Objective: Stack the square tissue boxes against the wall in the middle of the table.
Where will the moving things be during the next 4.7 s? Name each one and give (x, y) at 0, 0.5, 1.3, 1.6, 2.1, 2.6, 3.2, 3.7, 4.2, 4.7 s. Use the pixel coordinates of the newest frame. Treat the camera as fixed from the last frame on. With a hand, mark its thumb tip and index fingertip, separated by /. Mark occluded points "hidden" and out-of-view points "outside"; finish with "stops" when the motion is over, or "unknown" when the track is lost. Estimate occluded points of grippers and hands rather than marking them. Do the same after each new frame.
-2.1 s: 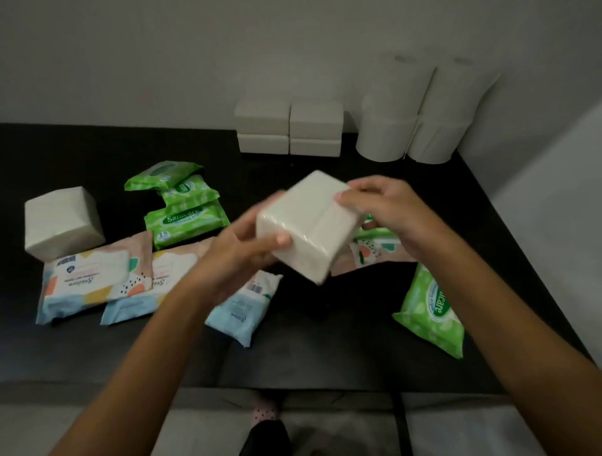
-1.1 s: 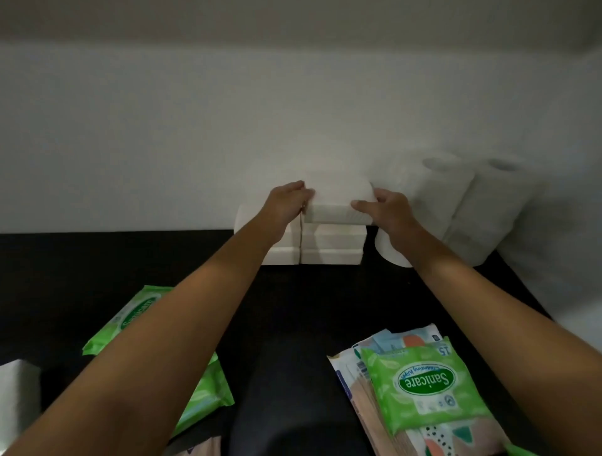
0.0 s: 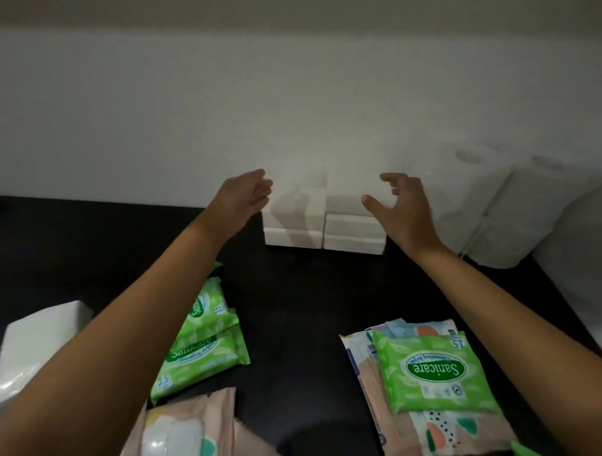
white square tissue pack: (39, 343) (39, 343) (76, 250) (197, 215) (280, 186) (293, 186) stops
left hand: (265, 177)/(268, 176) (11, 315)/(16, 290) outside/(17, 220) (154, 190)/(163, 180) (255, 171)/(259, 169) (264, 174)/(260, 165) (268, 177)/(263, 166) (267, 179)/(262, 167) (268, 179)/(263, 169) (228, 186)/(222, 175)
right hand: (364, 194)/(381, 173) (136, 298)/(148, 277) (65, 243)/(107, 230) (203, 216)/(231, 205) (287, 190)/(307, 194) (289, 208)/(323, 191) (333, 200)/(353, 182) (367, 190)/(397, 186) (366, 190)/(398, 187) (358, 203)/(386, 192)

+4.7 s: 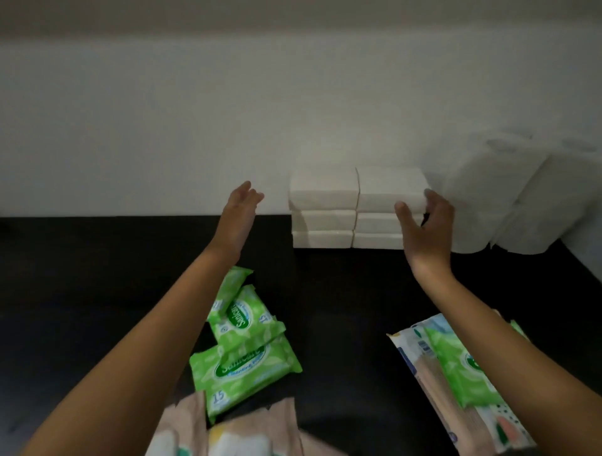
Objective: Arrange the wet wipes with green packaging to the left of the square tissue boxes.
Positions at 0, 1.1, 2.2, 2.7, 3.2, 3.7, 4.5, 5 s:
green wet wipes pack: (231, 285) (199, 282) (199, 245) (190, 241) (190, 244) (187, 240) (169, 259) (169, 259)
green wet wipes pack: (245, 320) (241, 313) (237, 246) (231, 241) stops
green wet wipes pack: (245, 369) (245, 369) (245, 369) (245, 369) (245, 369) (245, 369) (254, 358) (240, 331)
left hand: (261, 193)/(251, 182) (194, 294)/(169, 272) (195, 252)/(190, 234) (186, 249)/(183, 230) (183, 254)/(182, 233) (177, 244)/(169, 226) (235, 390)/(229, 334) (226, 336)/(220, 308)
right hand: (400, 200)/(424, 188) (224, 329)/(252, 318) (234, 245)/(251, 236) (230, 238)/(246, 239) (235, 238)/(251, 240) (226, 236)/(257, 231) (272, 353)/(306, 351) (265, 303)/(270, 300)

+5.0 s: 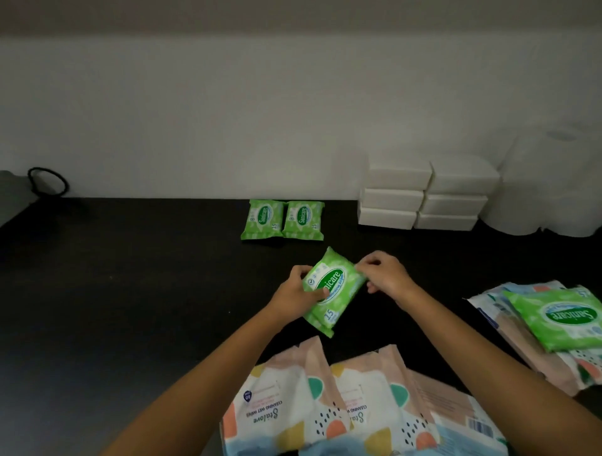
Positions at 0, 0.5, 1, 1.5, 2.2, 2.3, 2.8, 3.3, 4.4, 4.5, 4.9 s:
green wet wipes pack: (332, 290) (271, 222) (265, 210) (262, 207) (263, 212) (263, 212) (263, 212) (263, 212) (275, 213) (269, 212) (265, 214)
green wet wipes pack: (563, 317) (563, 317) (563, 317) (563, 317) (540, 316) (543, 316) (538, 305) (376, 241) (307, 218) stops
left hand: (329, 289)/(314, 269) (260, 220)/(251, 212) (255, 206)/(252, 201) (254, 205)/(243, 193) (480, 281)/(471, 265) (514, 283)/(499, 268) (543, 306)/(526, 279) (371, 243)/(366, 239) (274, 198)/(273, 187) (262, 203)/(253, 196) (263, 209)/(257, 213)
right hand: (355, 265)/(356, 264) (279, 223)/(285, 220) (276, 206)/(279, 217) (291, 206)/(296, 206) (565, 295)/(576, 284) (586, 309)/(601, 301) (588, 306)/outside (398, 228)/(419, 205) (320, 215)/(313, 215) stops

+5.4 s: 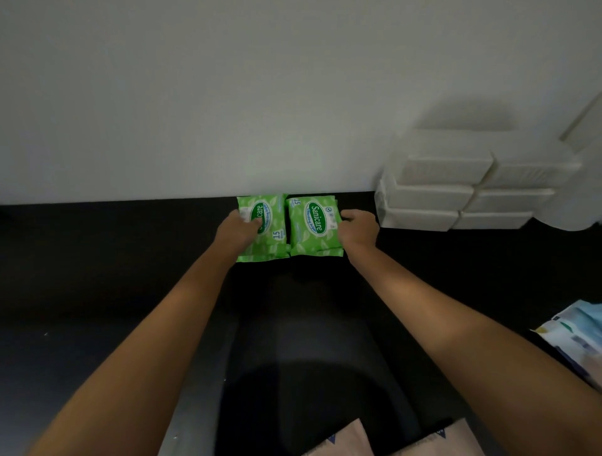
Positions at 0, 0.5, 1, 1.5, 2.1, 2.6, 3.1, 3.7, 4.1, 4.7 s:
green wet wipes pack: outside outside outside outside outside outside (395, 271) (317, 205) stops
left hand: (259, 218)/(249, 219) (262, 218)/(249, 219) (372, 231)/(369, 212) outside outside outside (381, 293)/(369, 251) (298, 212)/(294, 190) (300, 222)/(304, 219) (298, 222)/(305, 218)
right hand: (352, 225)/(345, 218) (351, 220)/(347, 219) (439, 239)/(433, 238) outside outside outside (419, 275)/(421, 260) (329, 199)/(330, 194) (331, 205)/(335, 204) (333, 205)/(335, 203)

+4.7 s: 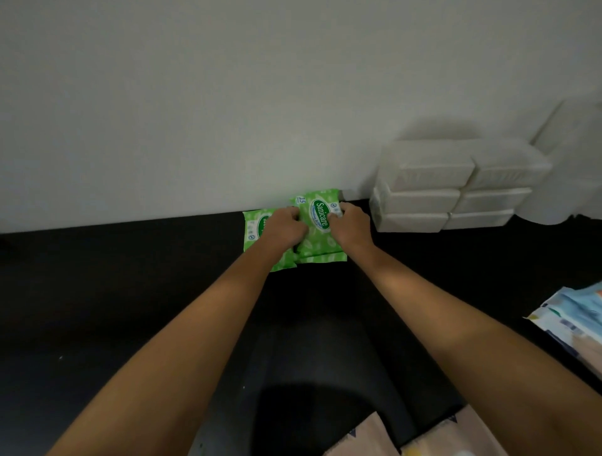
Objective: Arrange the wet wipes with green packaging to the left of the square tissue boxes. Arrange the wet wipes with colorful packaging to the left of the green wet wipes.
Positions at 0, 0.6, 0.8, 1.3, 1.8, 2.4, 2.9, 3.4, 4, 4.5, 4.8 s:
colorful wet wipes pack: (365, 438) (365, 438) (365, 438) outside outside (269, 424) (168, 329) (135, 278) (130, 271) (125, 262) (128, 260)
colorful wet wipes pack: (453, 436) (453, 436) (453, 436) (442, 449) (417, 419) (342, 367) (254, 324) (200, 283) (188, 264) (190, 257) (189, 255)
left hand: (301, 232)/(308, 228) (313, 229)/(305, 209) (351, 289)/(345, 263) outside/(338, 419) outside (253, 409)/(259, 380) (144, 309)/(148, 305) (105, 254)/(112, 258) (137, 264)/(127, 236) (137, 268)/(132, 238) (139, 265)/(135, 236)
right hand: (333, 214)/(334, 213) (352, 216)/(359, 214) (373, 256)/(376, 241) outside/(410, 421) outside/(416, 413) (359, 415)/(359, 405) (237, 335)/(247, 325) (178, 273)/(209, 262) (178, 250)/(197, 230) (161, 260)/(174, 237) (164, 256)/(177, 234)

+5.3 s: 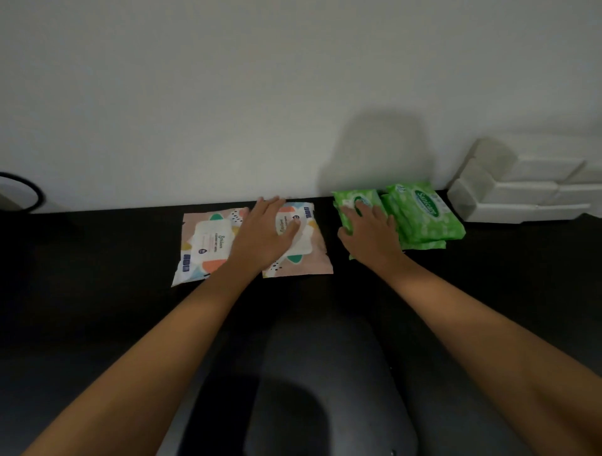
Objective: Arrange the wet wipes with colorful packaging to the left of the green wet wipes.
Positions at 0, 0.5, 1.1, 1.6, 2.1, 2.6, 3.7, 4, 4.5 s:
colorful wet wipes pack: hidden hidden outside outside (488, 330) (285, 278) (288, 229) (277, 228) (277, 228)
left hand: (297, 218)/(284, 193) (343, 246)/(331, 220) outside outside/(596, 365) (491, 323)/(457, 332) (276, 288)/(269, 278) (271, 227)/(260, 224) (381, 211)/(369, 195) outside
right hand: (340, 228)/(344, 205) (361, 218)/(368, 198) outside outside (537, 326)/(533, 323) (329, 292)/(335, 257) (309, 224)/(322, 225) (408, 212)/(400, 218) outside

